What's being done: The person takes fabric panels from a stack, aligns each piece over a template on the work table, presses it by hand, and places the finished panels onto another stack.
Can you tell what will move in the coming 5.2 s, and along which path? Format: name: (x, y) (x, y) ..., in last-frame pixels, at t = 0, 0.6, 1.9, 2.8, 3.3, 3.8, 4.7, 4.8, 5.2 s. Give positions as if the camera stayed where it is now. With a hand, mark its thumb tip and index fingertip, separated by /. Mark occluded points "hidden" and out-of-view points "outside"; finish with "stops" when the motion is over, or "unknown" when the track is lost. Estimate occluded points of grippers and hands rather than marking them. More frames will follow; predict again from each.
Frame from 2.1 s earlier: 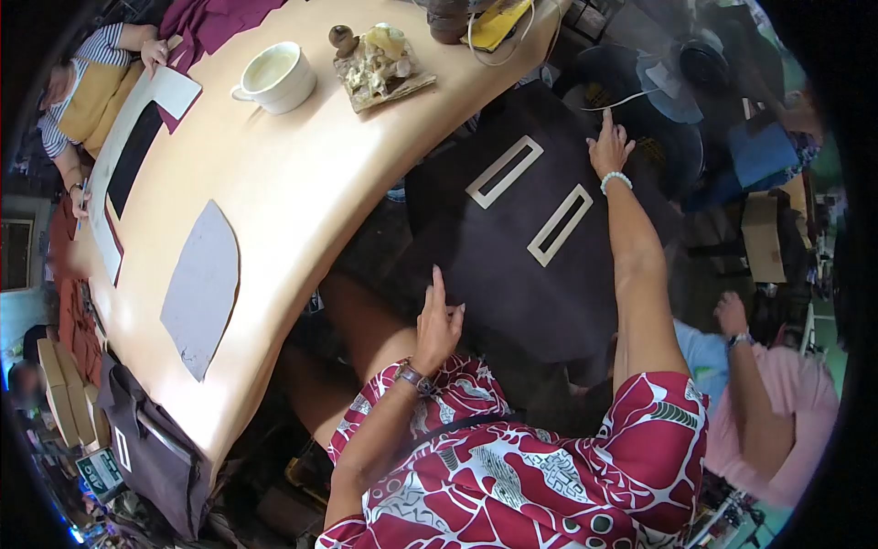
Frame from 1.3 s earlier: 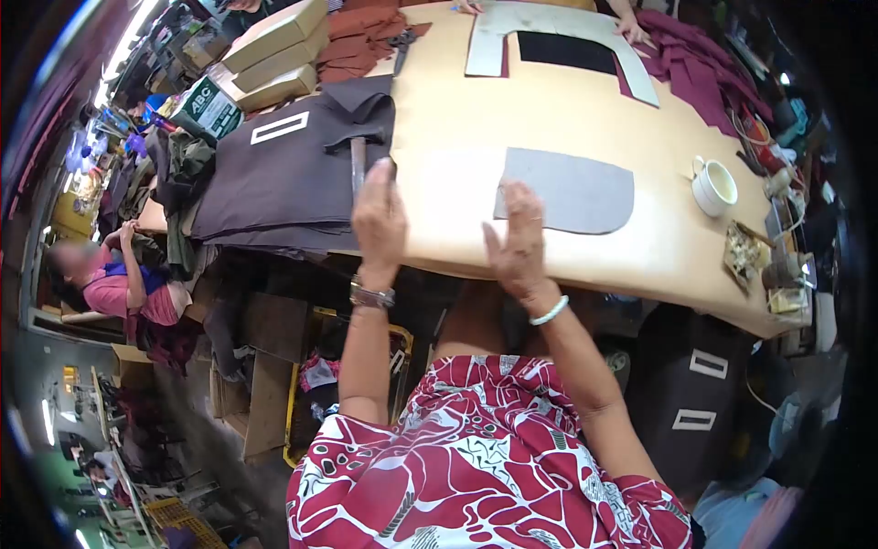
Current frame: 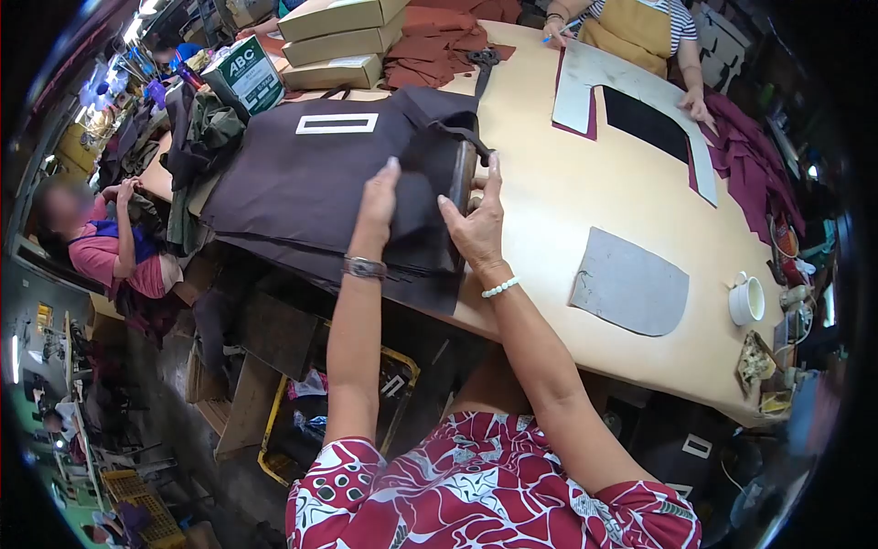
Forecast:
dark fabric panel with rectangular slot: (329, 172) (341, 183) (659, 320) (673, 336) (646, 357) stops
hammer: (464, 167) (470, 186) (435, 214) stops
left hand: (393, 160)/(407, 162) (425, 168)/(438, 168) (589, 338)/(590, 301) (602, 310)/(600, 282) (601, 309)/(595, 269) (603, 313)/(597, 268) (602, 314)/(596, 267) (601, 313)/(595, 266) (570, 312)/(552, 248)
right hand: (443, 200)/(495, 157) (469, 172)/(501, 164) (711, 325)/(747, 307) (754, 329)/(751, 315) (676, 329)/(682, 289) (659, 328)/(659, 299) (663, 334)/(662, 296) (654, 332)/(654, 295) (630, 316)/(641, 285)

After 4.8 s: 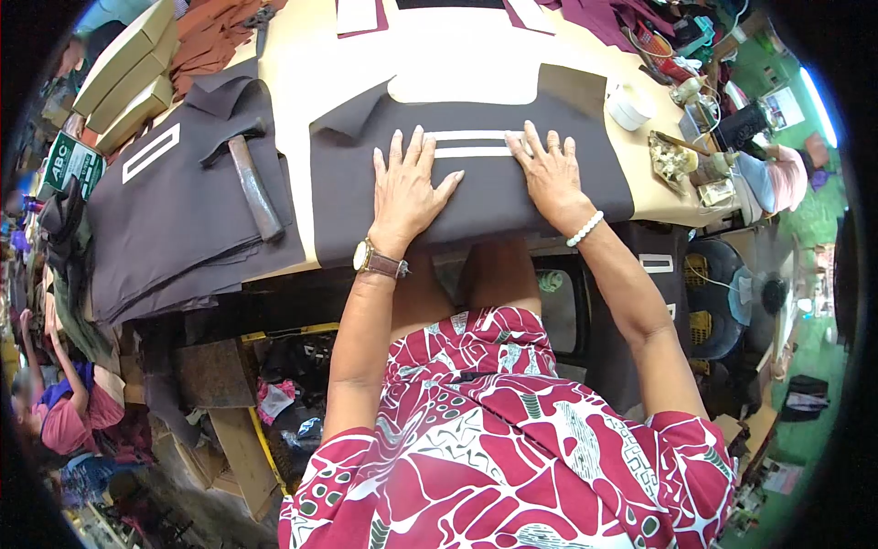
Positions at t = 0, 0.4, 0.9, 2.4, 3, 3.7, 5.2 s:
dark fabric panel with rectangular slot: (473, 178) (473, 178) (473, 178) (528, 185) (546, 170) (624, 380) (614, 369)
left hand: (457, 176)/(427, 134) (422, 191)/(371, 141) (386, 178)/(367, 146) (343, 162)/(302, 156) (295, 99)/(299, 57) (590, 339)/(613, 322) (556, 372)/(556, 326)
right hand: (535, 169)/(513, 133) (497, 165)/(493, 130) (449, 165)/(432, 130) (596, 145)/(624, 118) (591, 114)/(615, 99) (675, 397)/(685, 385) (684, 324)/(705, 322)

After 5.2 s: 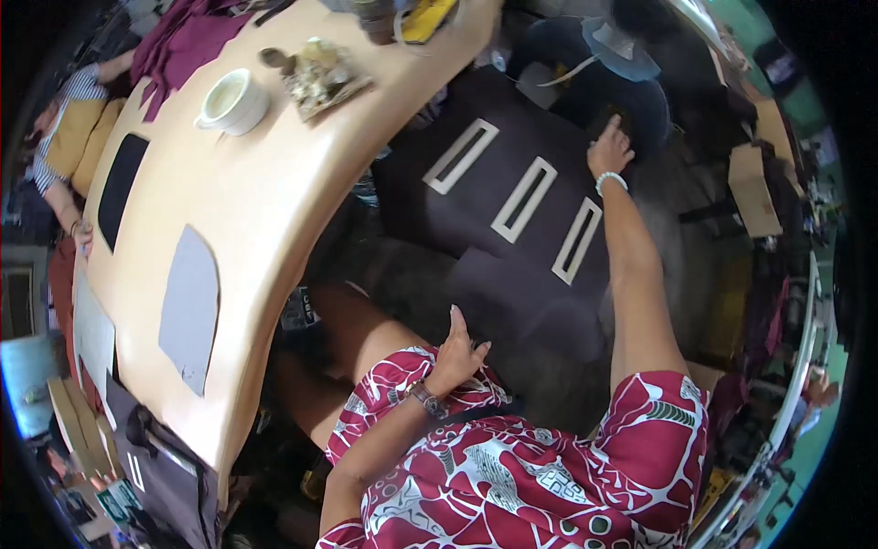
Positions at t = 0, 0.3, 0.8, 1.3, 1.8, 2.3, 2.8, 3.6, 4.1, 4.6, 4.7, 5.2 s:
dark fabric panel with rectangular slot: (556, 274) (535, 345) stops
dark fabric panel with rectangular slot: (156, 480) (156, 480) (156, 480) (156, 480) (156, 480) (158, 504) (191, 480) (244, 315) stops
hammer: (167, 449) (167, 449) (167, 449) (164, 449) (149, 433) (168, 456) (172, 454) stops
left hand: (488, 346)/(451, 304) (406, 326)/(354, 287) (178, 486)/(163, 483) (192, 475)/(184, 470) (171, 450)/(165, 445) (145, 520)/(134, 503) (187, 429)/(183, 413) (220, 364)/(193, 351) (218, 357)/(189, 345) stops
right hand: (598, 141)/(617, 118) (493, 101)/(519, 64) (211, 404)/(173, 388) (188, 462)/(145, 435) (168, 452)/(131, 409) (174, 466)/(140, 442) (148, 372)/(121, 323) (259, 137)/(237, 96) (210, 65)/(192, 31) (243, 75)/(264, 34) (248, 47)/(240, 13) (241, 125)/(210, 130)

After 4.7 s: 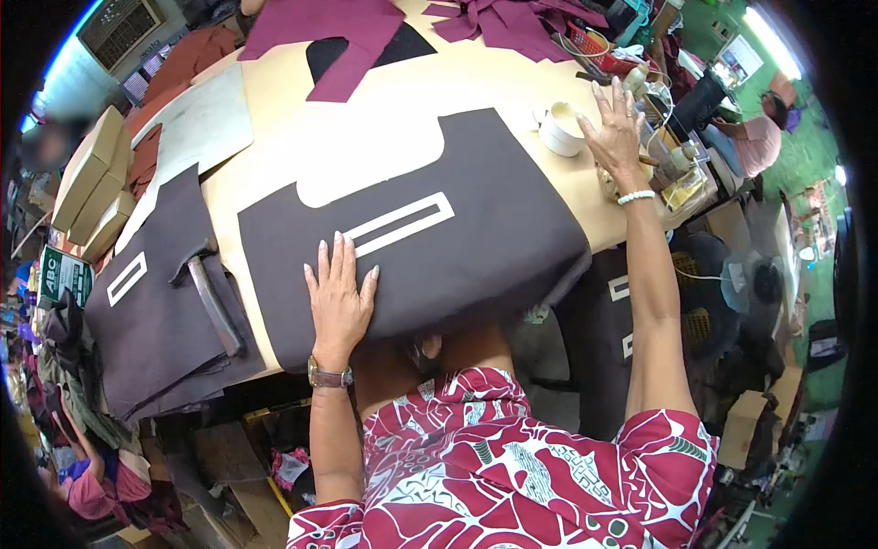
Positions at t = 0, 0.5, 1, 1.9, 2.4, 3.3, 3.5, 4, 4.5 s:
dark fabric panel with rectangular slot: (418, 258) (418, 258) (418, 258) (418, 258) (418, 258) (404, 264) (403, 264) (407, 272) (575, 390)
left hand: (372, 272)/(346, 238) (375, 273)/(345, 239) (378, 274)/(344, 240) (310, 289)/(277, 266) (310, 289)/(279, 266) (266, 263)/(255, 263) (259, 252)/(235, 223) (223, 253)/(211, 222) (499, 388)/(525, 353)
right hand: (581, 115)/(593, 89) (554, 160)/(531, 137) (462, 221)/(445, 189) (413, 244)/(392, 208) (367, 265)/(342, 232) (518, 169)/(534, 141) (503, 149)/(530, 122) (536, 145)/(574, 115) (665, 394)/(690, 369)

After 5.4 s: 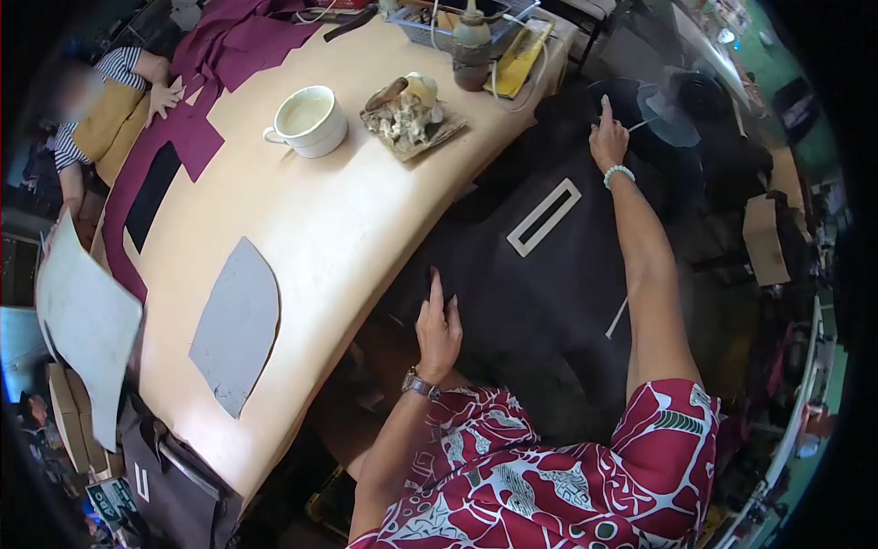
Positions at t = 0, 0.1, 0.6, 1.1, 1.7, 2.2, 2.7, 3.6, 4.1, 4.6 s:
dark fabric panel with rectangular slot: (528, 261) (528, 255) (521, 254) (555, 255) stops
dark fabric panel with rectangular slot: (160, 491) (160, 491) (160, 491) (160, 491) (160, 491) (160, 491) (174, 500) (189, 500) (227, 403) (235, 369)
hammer: (187, 468) (187, 468) (187, 468) (187, 468) (187, 468) (166, 437) (157, 450) hidden hidden (194, 471)
left hand: (452, 301)/(431, 266) (451, 294)/(429, 261) (442, 292)/(408, 262) (376, 389)/(347, 360) (186, 506)/(173, 497) (180, 464)/(164, 461) (167, 486)/(162, 471) (196, 472)/(189, 455) (314, 389)/(291, 354) (339, 436)/(260, 397)
right hand: (594, 125)/(606, 96) (585, 125)/(597, 97) (569, 128)/(585, 102) (475, 147)/(541, 110) (185, 483)/(149, 452) (167, 455)/(143, 401) (163, 473)/(134, 419) (165, 429)/(147, 375) (259, 254)/(240, 201) (277, 216)/(273, 158)

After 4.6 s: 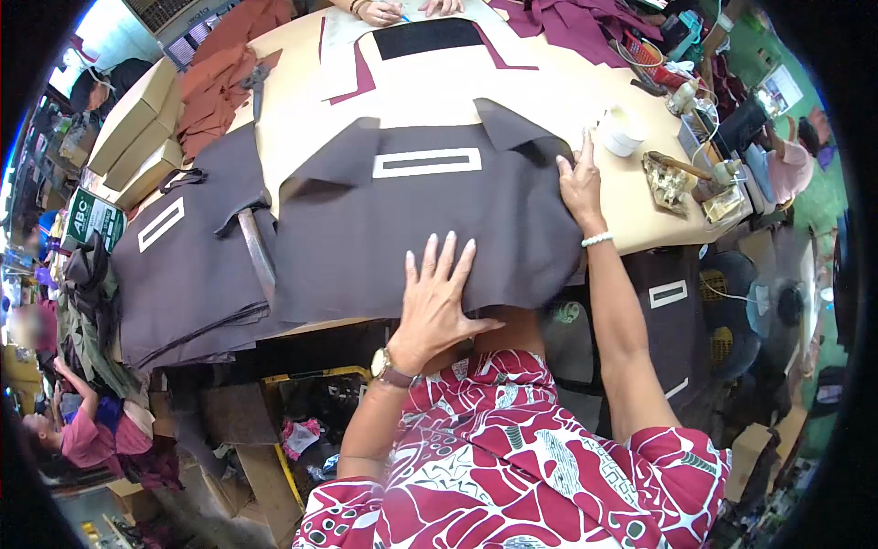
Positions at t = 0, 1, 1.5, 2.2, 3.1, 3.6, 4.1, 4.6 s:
dark fabric panel with rectangular slot: (425, 210) (457, 245) (441, 237) (466, 234) stops
left hand: (496, 318)/(469, 241) (467, 280)/(442, 241) (424, 264)/(413, 222) (411, 231)/(396, 195) (412, 234)/(394, 199) (429, 244)/(393, 198) unknown
right hand: (562, 158)/(589, 130) (561, 167)/(589, 138) (569, 174)/(596, 146) (600, 150)/(625, 118) (647, 160)/(634, 143) (533, 211)/(504, 186) (513, 219)/(517, 189) (523, 211)/(507, 172)

